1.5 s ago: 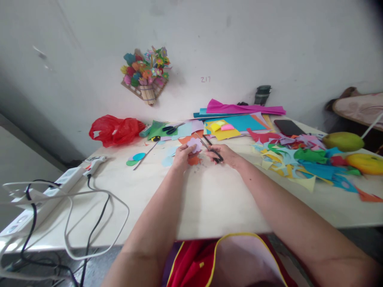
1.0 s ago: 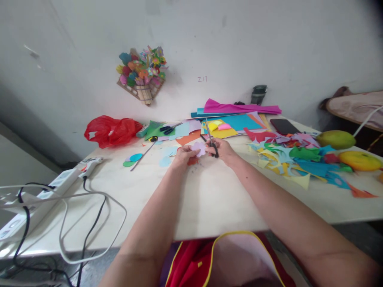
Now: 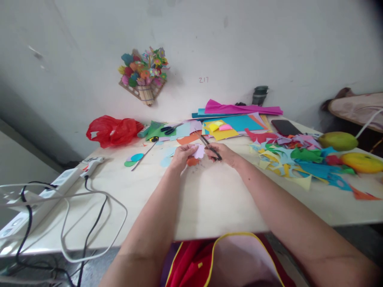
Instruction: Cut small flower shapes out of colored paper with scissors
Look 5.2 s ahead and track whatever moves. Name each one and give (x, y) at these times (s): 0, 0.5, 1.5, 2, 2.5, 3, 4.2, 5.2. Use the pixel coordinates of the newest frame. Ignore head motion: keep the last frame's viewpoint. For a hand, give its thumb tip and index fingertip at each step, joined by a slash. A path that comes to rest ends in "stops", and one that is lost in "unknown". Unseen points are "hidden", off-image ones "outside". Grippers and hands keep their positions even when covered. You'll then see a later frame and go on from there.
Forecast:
lilac paper flower: (199, 151) (198, 151) (199, 154) (202, 158) (200, 153) (198, 150) (194, 149) (194, 149)
left hand: (199, 147)/(196, 149) (198, 146)/(194, 150) (200, 152)/(197, 152) (205, 159)/(203, 150) (196, 145)/(198, 147) (203, 153)/(200, 153) (196, 146)/(193, 150) (195, 145)/(190, 149)
right hand: (203, 152)/(205, 152) (202, 157)/(205, 157) (204, 154)/(206, 147) (205, 154)/(206, 145) (203, 152)/(206, 144) (203, 148)/(206, 142) (199, 156)/(202, 156) (197, 157)/(202, 156)

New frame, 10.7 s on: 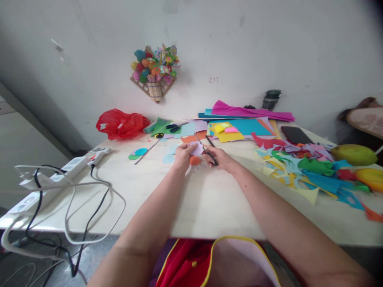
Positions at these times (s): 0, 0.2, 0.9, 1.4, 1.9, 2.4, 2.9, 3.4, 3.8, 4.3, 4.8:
lilac paper flower: (197, 148) (197, 148) (197, 146) (203, 151) (205, 155) (203, 146) (202, 149) (193, 144) stops
black-handled scissors: (207, 152) (207, 152) (209, 151) (217, 144) (217, 144) (214, 143) (213, 144) (212, 148) (209, 151) stops
left hand: (198, 144)/(193, 148) (198, 144)/(193, 148) (198, 143)/(195, 145) (206, 153)/(204, 143) (208, 158)/(207, 146) (206, 151)/(202, 147) (204, 149)/(202, 150) (196, 143)/(195, 143) stops
right hand: (199, 158)/(203, 156) (199, 158)/(203, 156) (202, 155)/(205, 156) (210, 151)/(212, 144) (209, 152)/(212, 145) (207, 152)/(210, 145) (205, 154)/(209, 146) (205, 151)/(207, 152) (203, 154)/(205, 156) (201, 156)/(204, 156) (200, 157)/(204, 157)

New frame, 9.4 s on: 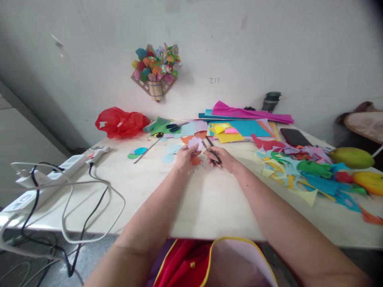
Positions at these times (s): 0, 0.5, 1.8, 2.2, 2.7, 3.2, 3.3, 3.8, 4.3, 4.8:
lilac paper flower: (195, 145) (195, 145) (193, 148) (193, 150) (193, 150) (193, 150) (193, 151) (192, 152) (192, 152) (190, 150)
black-handled scissors: (210, 151) (211, 151) (210, 158) (210, 160) (210, 159) (210, 160) (210, 160) (210, 161) stops
left hand: (200, 144)/(195, 145) (199, 146)/(195, 145) (192, 143)/(189, 146) (192, 144)/(190, 149) (192, 145)/(190, 150) (192, 146)/(189, 150) (192, 146)/(189, 150) (191, 146)/(190, 151) (193, 147)/(190, 151) (189, 143)/(188, 148)
right hand: (203, 154)/(206, 155) (205, 155)/(208, 157) (206, 167)/(208, 164) (205, 168)/(207, 166) (206, 169)/(207, 166) (205, 168)/(206, 166) (205, 169)/(206, 167) (205, 169)/(206, 167) (206, 170)/(206, 168) (207, 172)/(208, 170)

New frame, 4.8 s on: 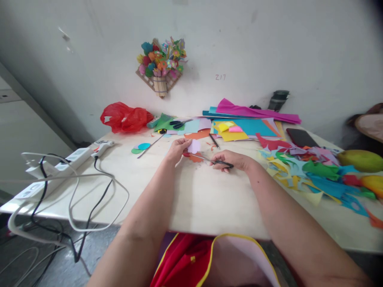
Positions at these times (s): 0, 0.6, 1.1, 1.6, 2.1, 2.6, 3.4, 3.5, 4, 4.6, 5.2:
black-handled scissors: (214, 161) (217, 150) (219, 155) (218, 161) stops
right hand: (210, 170)/(211, 167) (211, 156)/(214, 157) (216, 161)/(219, 164) (214, 167)/(215, 167) (212, 168)/(213, 168) (212, 168)/(213, 168) (212, 168)/(213, 167) (212, 169)/(213, 167) (211, 169)/(213, 167) (211, 169)/(212, 167) (214, 168)/(215, 167)

